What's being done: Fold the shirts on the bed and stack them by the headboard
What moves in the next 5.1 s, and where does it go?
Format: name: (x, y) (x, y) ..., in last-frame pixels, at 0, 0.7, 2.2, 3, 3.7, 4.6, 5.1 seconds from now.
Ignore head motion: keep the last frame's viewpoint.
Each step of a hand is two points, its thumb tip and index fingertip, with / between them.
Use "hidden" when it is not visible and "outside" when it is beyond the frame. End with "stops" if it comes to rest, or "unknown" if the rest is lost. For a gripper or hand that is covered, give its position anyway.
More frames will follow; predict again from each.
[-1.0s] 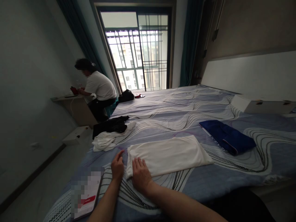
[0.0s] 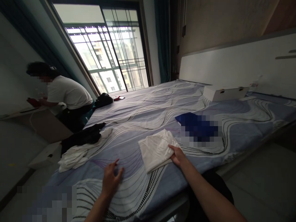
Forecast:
plain white folded shirt: (158, 150) (158, 149) (148, 163) (147, 168) (147, 166) (196, 141) (191, 123)
left hand: (122, 168)/(119, 160) (147, 168)/(148, 158) (147, 166)/(147, 154) (134, 159)/(133, 151) (132, 170)/(133, 170) (185, 141)/(184, 138) (187, 127)/(183, 128)
right hand: (167, 145)/(168, 141) (170, 145)/(170, 143) (155, 157)/(156, 146) (151, 154)/(152, 144) (155, 153)/(158, 152) (204, 128)/(205, 125) (198, 118)/(200, 118)

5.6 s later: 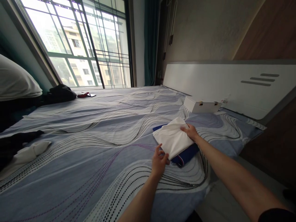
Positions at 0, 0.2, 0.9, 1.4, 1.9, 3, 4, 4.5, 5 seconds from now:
white T-shirt with chest logo: (24, 157) (24, 157) (24, 157) (24, 157) (24, 157) (24, 157) (24, 157) outside (91, 173)
left hand: (169, 153)/(162, 145) (170, 154)/(168, 148) (176, 159)/(177, 148) (181, 165)/(181, 153) (175, 159)/(177, 148) (119, 185)/(124, 170) outside outside (59, 216)/(60, 200)
right hand: (180, 128)/(182, 126) (175, 130)/(178, 122) (169, 133)/(171, 127) (168, 140)/(172, 132) (160, 138)/(161, 129) (164, 141)/(170, 135) (80, 219)/(84, 194) (80, 218)/(85, 193) (98, 201)/(97, 190)

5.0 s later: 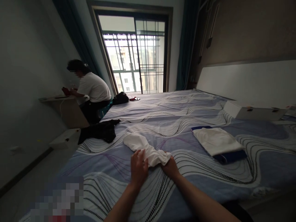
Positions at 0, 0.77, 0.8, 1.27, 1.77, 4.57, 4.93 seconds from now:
white T-shirt with chest logo: (146, 150) (153, 175) (152, 174) (158, 179) (161, 201) (178, 197) (169, 214)
left hand: (147, 159)/(146, 152) (162, 192)/(166, 204) (162, 190)/(165, 201) (143, 178)/(143, 176) (155, 169)/(148, 169) (150, 219)/(148, 213) (123, 201)/(122, 201)
right hand: (161, 162)/(159, 156) (175, 156)/(176, 155) (176, 157)/(177, 154) (168, 174)/(169, 165) (162, 182)/(161, 164) (140, 192)/(136, 190) (168, 209)/(167, 202)

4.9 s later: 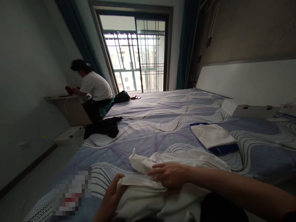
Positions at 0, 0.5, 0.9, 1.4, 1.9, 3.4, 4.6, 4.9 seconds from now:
white T-shirt with chest logo: (166, 187) (162, 192) (139, 191) (151, 175) (150, 174) (150, 150) (153, 174) (154, 172)
left hand: (128, 181)/(127, 182) (124, 187)/(119, 190) (98, 154)/(99, 155) (121, 153)/(115, 151) (115, 150)/(113, 151) (138, 128)/(139, 124) (109, 190)/(107, 198) (110, 213)/(106, 220)
right hand: (166, 189)/(165, 183) (216, 221)/(208, 209) unknown

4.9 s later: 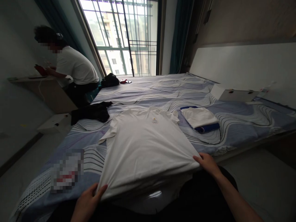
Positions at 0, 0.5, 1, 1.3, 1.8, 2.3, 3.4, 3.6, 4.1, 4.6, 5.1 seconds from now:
white T-shirt with chest logo: (145, 150) (143, 144) (143, 144) (142, 135) (144, 133) (144, 133) (169, 122) (169, 122) (157, 129) (158, 133) (159, 134)
left hand: (106, 185)/(103, 191) (141, 153)/(140, 144) (111, 129)/(105, 127) (108, 128)/(101, 127) (107, 127)/(101, 126) (107, 131)/(102, 127) (170, 112)/(175, 107) (176, 111)/(179, 109) (156, 115)/(156, 115) (162, 108)/(159, 110) (161, 107)/(159, 110)
right hand: (194, 156)/(196, 161) (155, 150)/(157, 140) (158, 127)/(161, 121) (168, 114)/(169, 112) (178, 108)/(180, 111) (177, 120)/(183, 122) (184, 119)/(184, 118) (184, 118)/(186, 117) (175, 128)/(171, 121) (176, 125)/(174, 120) (176, 123)/(172, 121)

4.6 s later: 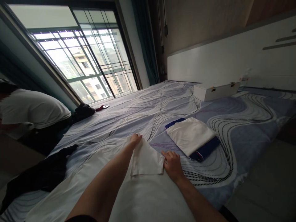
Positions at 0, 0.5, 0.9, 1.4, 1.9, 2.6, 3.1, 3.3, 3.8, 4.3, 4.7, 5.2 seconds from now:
white T-shirt with chest logo: (139, 188) (140, 189) (134, 195) (133, 199) (132, 207) (124, 217) (124, 220) (121, 220) outside outside outside outside
left hand: (142, 134)/(140, 138) (142, 132)/(141, 137) (137, 147)/(135, 154) (136, 155)/(133, 161) (147, 175)/(145, 161) outside (40, 218)/outside (40, 219)/outside (60, 214)/(62, 193) outside outside outside
right hand: (164, 159)/(160, 151) (164, 156)/(158, 154) (164, 157)/(157, 155) (165, 162)/(156, 160) (159, 163)/(154, 156) (161, 163)/(155, 156) (161, 162)/(156, 156) (161, 162)/(156, 156) (161, 162)/(156, 156) (159, 162)/(155, 156) outside outside

